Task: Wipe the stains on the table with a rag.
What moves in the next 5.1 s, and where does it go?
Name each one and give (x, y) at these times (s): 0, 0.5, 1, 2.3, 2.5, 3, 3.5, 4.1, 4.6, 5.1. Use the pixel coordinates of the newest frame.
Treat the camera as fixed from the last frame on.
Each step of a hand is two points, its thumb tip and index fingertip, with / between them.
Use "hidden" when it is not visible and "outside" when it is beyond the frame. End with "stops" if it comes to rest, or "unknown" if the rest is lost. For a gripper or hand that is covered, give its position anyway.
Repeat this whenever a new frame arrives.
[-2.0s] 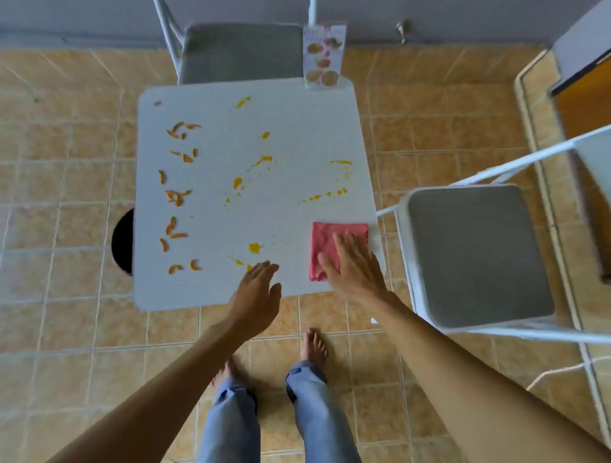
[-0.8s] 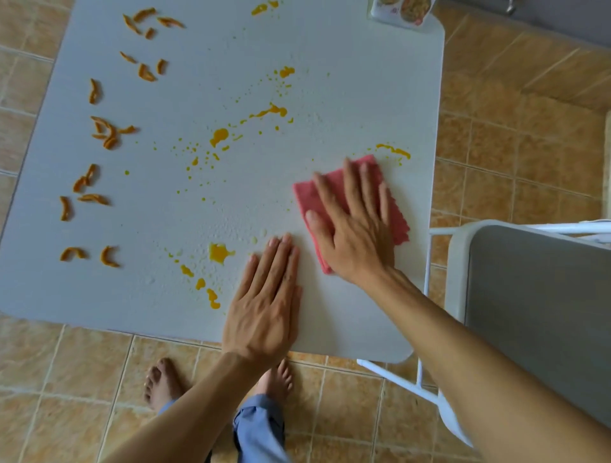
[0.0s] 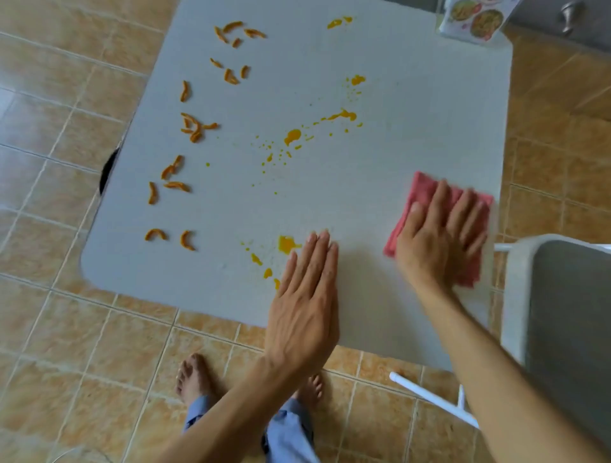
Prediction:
pink rag: (439, 227) (291, 287) (244, 251) (351, 229) (428, 217) (449, 160) (333, 156) (303, 133) (329, 144) (441, 97)
left hand: (323, 287)/(327, 242) (179, 290)/(148, 257) (176, 280)/(140, 252) (276, 223)/(249, 188) (277, 220)/(247, 189) (274, 220)/(244, 190) (272, 219)/(244, 188) (270, 216)/(246, 187) (286, 205)/(267, 174) (332, 121)/(312, 97)
right hand: (418, 207)/(441, 188) (257, 286)/(270, 247) (220, 253)/(224, 214) (328, 215)/(345, 188) (408, 207)/(423, 177) (436, 141)/(459, 126) (307, 151)/(321, 124) (281, 128)/(293, 98) (306, 149)/(303, 120) (429, 87)/(435, 66)

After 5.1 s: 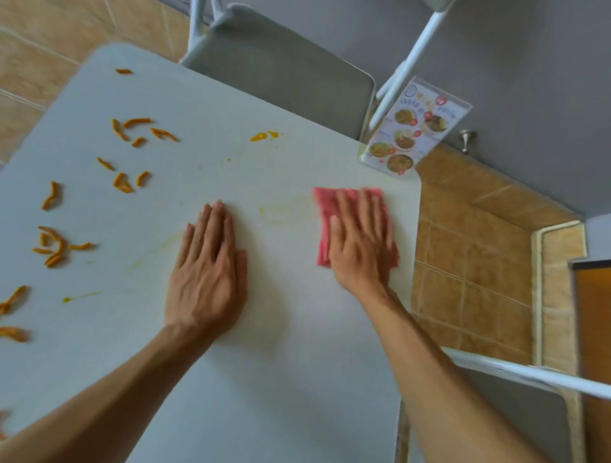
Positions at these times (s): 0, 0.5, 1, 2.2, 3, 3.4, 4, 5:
pink rag: (354, 227) (374, 234) (282, 191) (282, 153) (257, 206) (249, 219) (223, 284) (227, 358)
left hand: (237, 251)/(219, 217) (234, 251)/(215, 216) (232, 249)/(216, 215) (211, 270)/(195, 231) (147, 325)/(122, 284) (146, 323)/(120, 283) (144, 325)/(117, 287) (127, 339)/(110, 292)
right hand: (343, 219)/(351, 195) (363, 211)/(386, 201) (259, 191)/(263, 162) (259, 144)/(271, 118) (237, 200)/(253, 174) (231, 217)/(240, 187) (197, 283)/(208, 246) (208, 377)/(214, 322)

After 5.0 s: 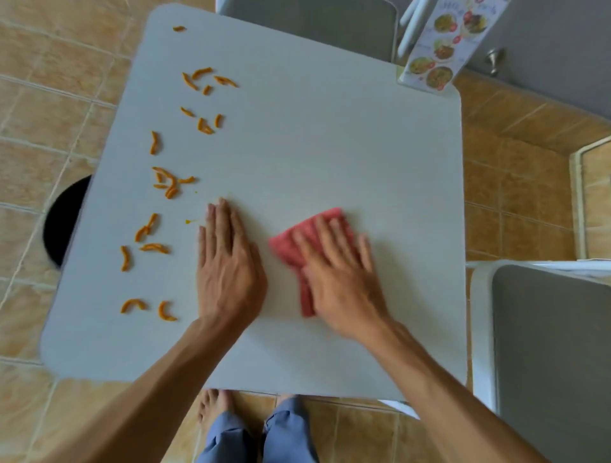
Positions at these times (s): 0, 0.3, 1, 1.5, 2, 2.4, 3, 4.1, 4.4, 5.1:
pink rag: (320, 258) (257, 213) (226, 258) (234, 337) (138, 333) (160, 286) (141, 234) (287, 86) (208, 105) (239, 41)
orange food scraps: (168, 182) (168, 182) (168, 182) (168, 182) (152, 187) (152, 184) (151, 175) (173, 173) (157, 163) (172, 167)
left hand: (243, 245)/(222, 211) (230, 341)/(219, 300) (124, 346)/(101, 304) (92, 341)/(67, 300) (71, 344)/(57, 303) (38, 351)/(23, 312) (37, 301)/(19, 270) (129, 197)/(84, 186) (112, 199)/(67, 187) (130, 201)/(85, 191)
right hand: (308, 272)/(302, 233) (227, 224)/(227, 179) (199, 268)/(206, 226) (212, 348)/(226, 302) (107, 339)/(124, 288) (134, 284)/(164, 250) (113, 230)/(147, 196) (270, 75)/(280, 53) (191, 111)/(180, 85) (217, 33)/(215, 11)

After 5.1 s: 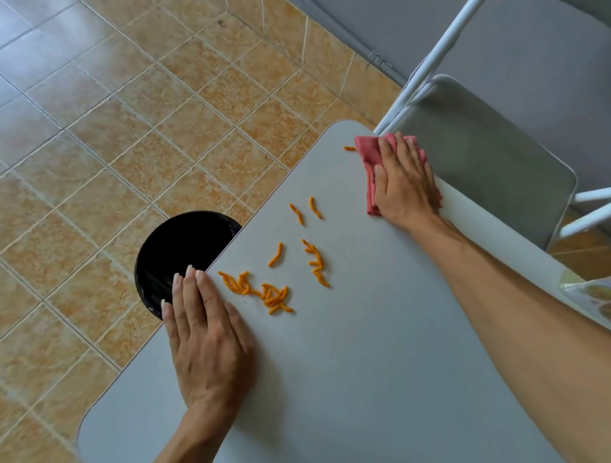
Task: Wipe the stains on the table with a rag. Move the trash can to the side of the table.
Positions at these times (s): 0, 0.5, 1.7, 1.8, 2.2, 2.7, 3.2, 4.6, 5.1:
pink rag: (396, 176) (313, 231) (364, 309) (392, 341) (335, 351) (361, 387) (380, 414) (291, 399) (291, 399)
left hand: (224, 307)/(192, 277) (223, 307)/(192, 277) (226, 307)/(193, 276) (226, 308)/(194, 276) (226, 307)/(196, 275) (227, 308)/(197, 274) (228, 308)/(197, 276) (85, 246)/(119, 229) (154, 249)/(165, 221)
right hand: (380, 166)/(386, 138) (298, 240)/(288, 205) (350, 307)/(374, 277) (383, 338)/(413, 321) (324, 342)/(356, 320) (343, 380)/(371, 348) (367, 406)/(397, 378) (139, 262)/(177, 249) (219, 286)/(242, 284)

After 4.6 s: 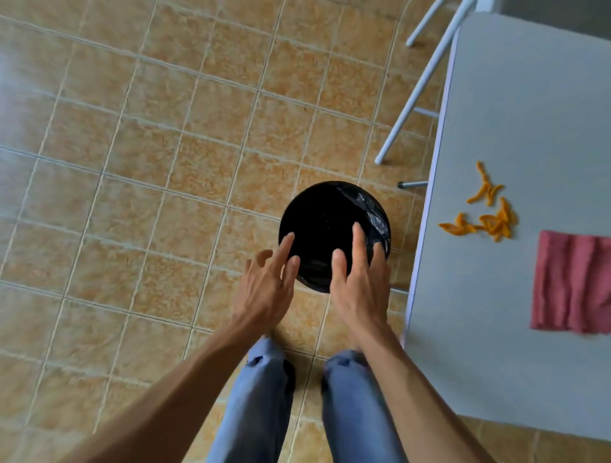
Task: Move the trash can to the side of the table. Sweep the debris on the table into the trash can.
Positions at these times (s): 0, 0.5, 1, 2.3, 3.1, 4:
pink rag: (575, 282) (575, 282) hidden (578, 283) (479, 214) (506, 182)
black trash can with liner: (334, 235) (334, 235) (305, 223) (379, 230) (388, 223) (381, 221)
orange food scraps: (490, 214) (490, 214) (490, 214) (490, 214) (409, 211) (295, 222)
left hand: (294, 257)/(290, 232) (297, 239)/(290, 210) (256, 239)/(259, 196) (316, 257)/(319, 191) (334, 257)/(338, 189) (325, 251)/(327, 191)
right hand: (339, 250)/(357, 224) (370, 243)/(384, 233) (349, 250)/(361, 222) (562, 267)/(579, 238) (464, 195)/(477, 167) (499, 161)/(517, 137)

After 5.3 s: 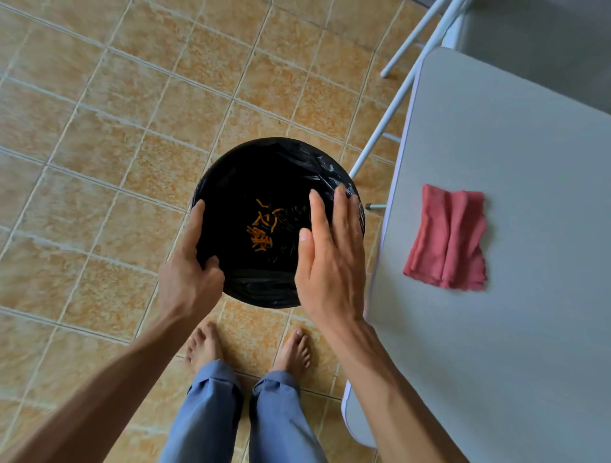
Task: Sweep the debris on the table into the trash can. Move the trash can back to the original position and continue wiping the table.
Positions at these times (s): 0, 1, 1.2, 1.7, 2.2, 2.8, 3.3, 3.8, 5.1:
pink rag: (449, 238) (449, 238) (449, 238) (449, 238) (444, 213) (484, 132) (489, 94) (497, 189) (460, 342)
black trash can with liner: (277, 222) (263, 229) (265, 232) stops
left hand: (211, 262)/(202, 194) (205, 248)/(204, 208) (216, 260)/(213, 219) (246, 255)/(251, 211) (402, 272)/(409, 224) (425, 274)/(410, 234) (426, 275)/(414, 235) (425, 290)/(404, 252) (343, 397)/(353, 338)
right hand: (311, 227)/(322, 191) (316, 255)/(321, 222) (317, 255)/(323, 223) (330, 243)/(328, 216) (425, 219)/(434, 183) (479, 121)/(479, 95) (482, 81)/(489, 53) (493, 188)/(496, 159) (450, 350)/(475, 316)

